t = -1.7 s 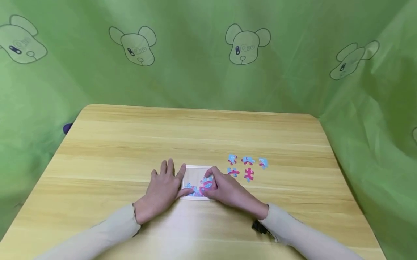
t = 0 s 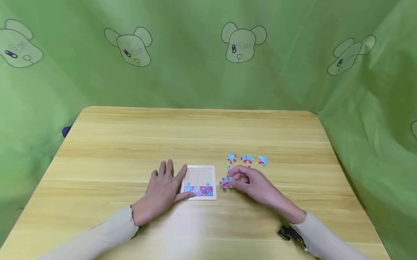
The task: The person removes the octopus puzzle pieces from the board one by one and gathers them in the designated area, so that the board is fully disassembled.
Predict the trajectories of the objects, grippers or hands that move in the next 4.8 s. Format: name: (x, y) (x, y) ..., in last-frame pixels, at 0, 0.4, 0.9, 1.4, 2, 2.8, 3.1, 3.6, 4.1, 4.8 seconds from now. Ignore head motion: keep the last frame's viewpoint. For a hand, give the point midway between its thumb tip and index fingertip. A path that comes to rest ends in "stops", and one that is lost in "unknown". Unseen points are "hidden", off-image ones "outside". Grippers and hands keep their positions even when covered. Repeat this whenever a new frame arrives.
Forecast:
blue and pink edge puzzle piece: (227, 183) (248, 178) (261, 175) stops
right hand: (239, 179) (260, 175) (274, 172) (278, 171) (273, 173) (236, 176) (218, 178) (206, 183) (203, 187) (203, 185)

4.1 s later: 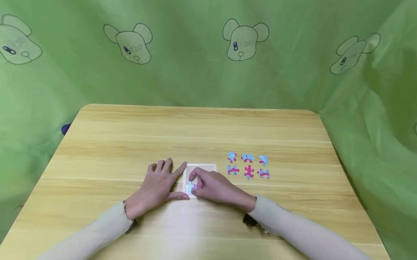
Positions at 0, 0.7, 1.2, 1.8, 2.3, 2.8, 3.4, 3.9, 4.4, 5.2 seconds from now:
mostly blue corner puzzle piece: (190, 188) (191, 188) (195, 180) (214, 180) (230, 184) stops
right hand: (203, 186) (203, 184) (206, 175) (226, 176) (243, 179) (247, 180) (241, 177) (221, 182) (212, 188) (212, 190)

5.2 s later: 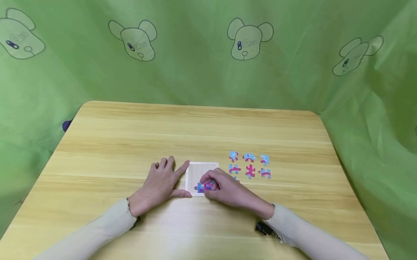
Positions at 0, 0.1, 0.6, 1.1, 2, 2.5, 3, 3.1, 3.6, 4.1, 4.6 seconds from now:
blue and purple edge puzzle piece: (201, 188) (201, 188) (202, 188) (206, 188) (244, 185) (250, 185) stops
right hand: (214, 188) (214, 187) (214, 185) (220, 185) (259, 182) (266, 183) (266, 182) (267, 182) (256, 177) (225, 182) (223, 186)

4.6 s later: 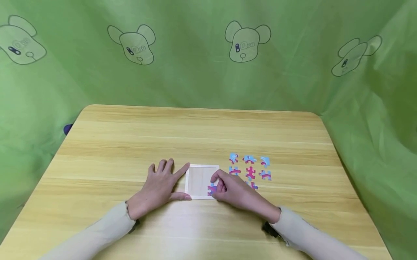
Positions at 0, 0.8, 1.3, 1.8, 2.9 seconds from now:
pink and blue corner puzzle piece: (212, 190) (212, 190) (211, 190) (211, 190) (250, 186)
right hand: (223, 188) (223, 187) (223, 188) (222, 188) (260, 182)

